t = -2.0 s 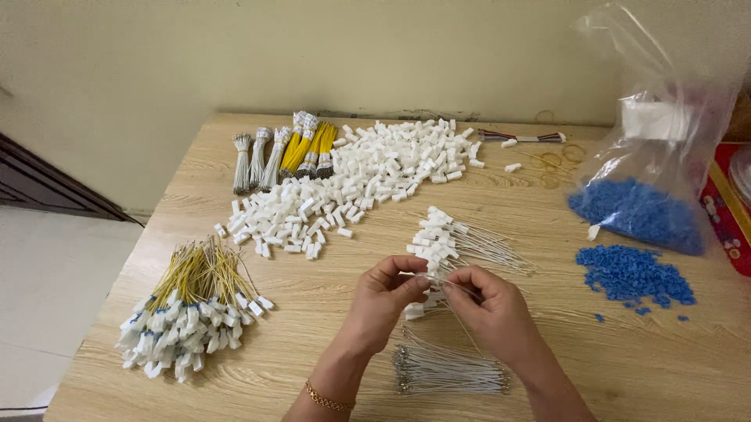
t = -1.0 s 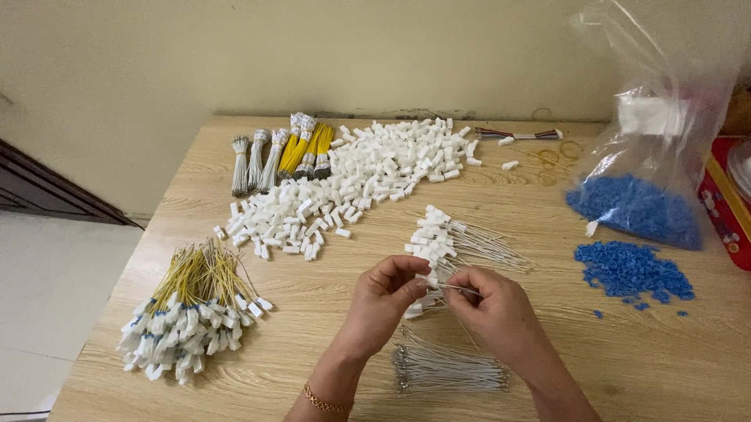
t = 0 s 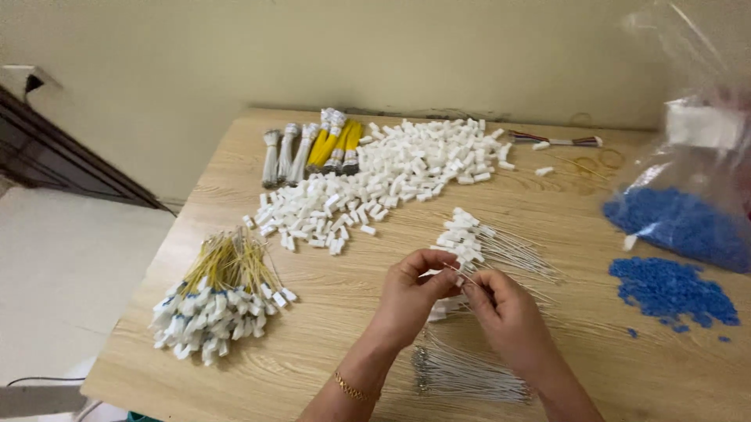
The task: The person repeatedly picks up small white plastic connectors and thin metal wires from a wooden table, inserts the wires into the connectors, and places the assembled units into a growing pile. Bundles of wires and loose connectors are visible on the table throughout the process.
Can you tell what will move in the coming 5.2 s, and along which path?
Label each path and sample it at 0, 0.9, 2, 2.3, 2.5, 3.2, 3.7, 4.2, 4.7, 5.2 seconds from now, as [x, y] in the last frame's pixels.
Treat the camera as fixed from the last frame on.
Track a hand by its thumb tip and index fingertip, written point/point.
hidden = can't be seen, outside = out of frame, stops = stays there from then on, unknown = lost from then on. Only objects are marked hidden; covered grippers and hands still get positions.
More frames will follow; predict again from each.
thin white wire: hidden [481, 273] [483, 293] [481, 297] [481, 297] hidden hidden hidden hidden hidden
small bunch of thin wires: hidden hidden hidden hidden hidden hidden [439, 368] [447, 344] [440, 351] [482, 303]
handful of white connectors: hidden hidden hidden hidden hidden hidden hidden hidden [281, 273] [287, 256]
left hand: [448, 271]/[451, 260] [399, 244]/[400, 239] [429, 265]/[442, 264] [436, 268]/[445, 268] [435, 267]/[444, 267] [436, 269]/[441, 264] [397, 301]/[396, 288] [393, 358]/[390, 336] outside/[425, 405] [326, 260]/[302, 232]
right hand: [467, 288]/[469, 289] [482, 280]/[477, 275] [469, 294]/[471, 288] [467, 297]/[470, 292] [469, 299]/[472, 293] [472, 292]/[474, 284] [434, 385]/[443, 353] [442, 359]/[449, 361] [430, 353]/[434, 340] [468, 310]/[472, 293]

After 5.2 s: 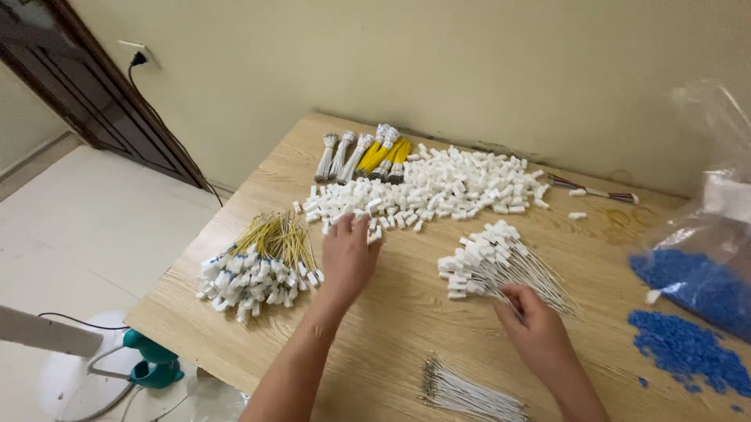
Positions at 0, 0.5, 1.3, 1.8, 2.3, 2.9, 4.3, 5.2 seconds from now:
small bunch of thin wires: [510, 302] [511, 314] [525, 309] [522, 304] [519, 290] [516, 293] [514, 293] [506, 279]
handful of white connectors: [358, 225] [387, 243] [421, 242] stops
left hand: [380, 241]/[365, 214] [422, 263]/[401, 231] [422, 251]/[418, 247] [422, 257]/[416, 252] [469, 285]/[467, 278] [477, 292]/[486, 281] [482, 292]/[486, 284] [442, 256]/[441, 241]
right hand: [497, 305]/[503, 294] [497, 316]/[497, 313] [506, 317]/[505, 313] [505, 306]/[503, 299] [503, 296]/[504, 288] [505, 297]/[507, 283] [503, 296]/[502, 286] [507, 282]/[502, 275]

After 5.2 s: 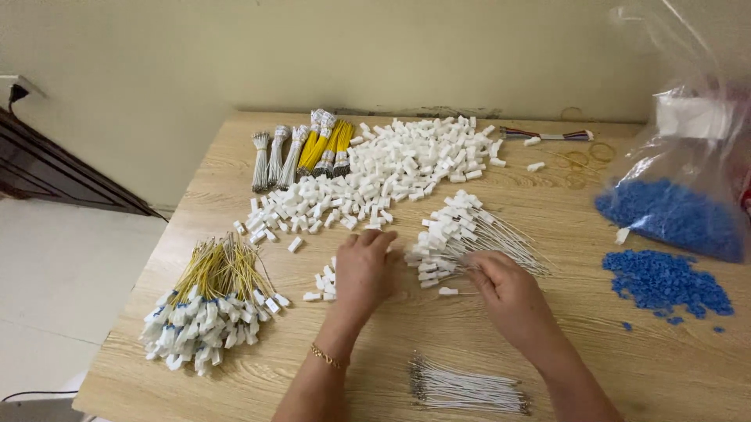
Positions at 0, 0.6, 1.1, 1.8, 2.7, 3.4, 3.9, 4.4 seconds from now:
white plastic connector: hidden [409, 247] [441, 271] [439, 267] [442, 276] hidden hidden hidden
white plastic connector: hidden hidden hidden hidden hidden hidden [417, 245] [446, 266]
small bunch of thin wires: [468, 266] [487, 270] [482, 280] [487, 278] [475, 283] [473, 264] [486, 272] [478, 277]
left hand: [397, 254]/[393, 236] [410, 254]/[405, 244] [440, 279]/[445, 267] [434, 272]/[443, 264] [445, 277]/[451, 271] [383, 254]/[371, 239] [411, 257]/[414, 256] [445, 274]/[447, 273]
right hand: [469, 271]/[464, 262] [480, 277]/[476, 274] [465, 288]/[458, 281] [470, 284]/[467, 275] [464, 286]/[465, 279] [469, 271]/[467, 263] [470, 281]/[469, 280] [462, 287]/[463, 281]

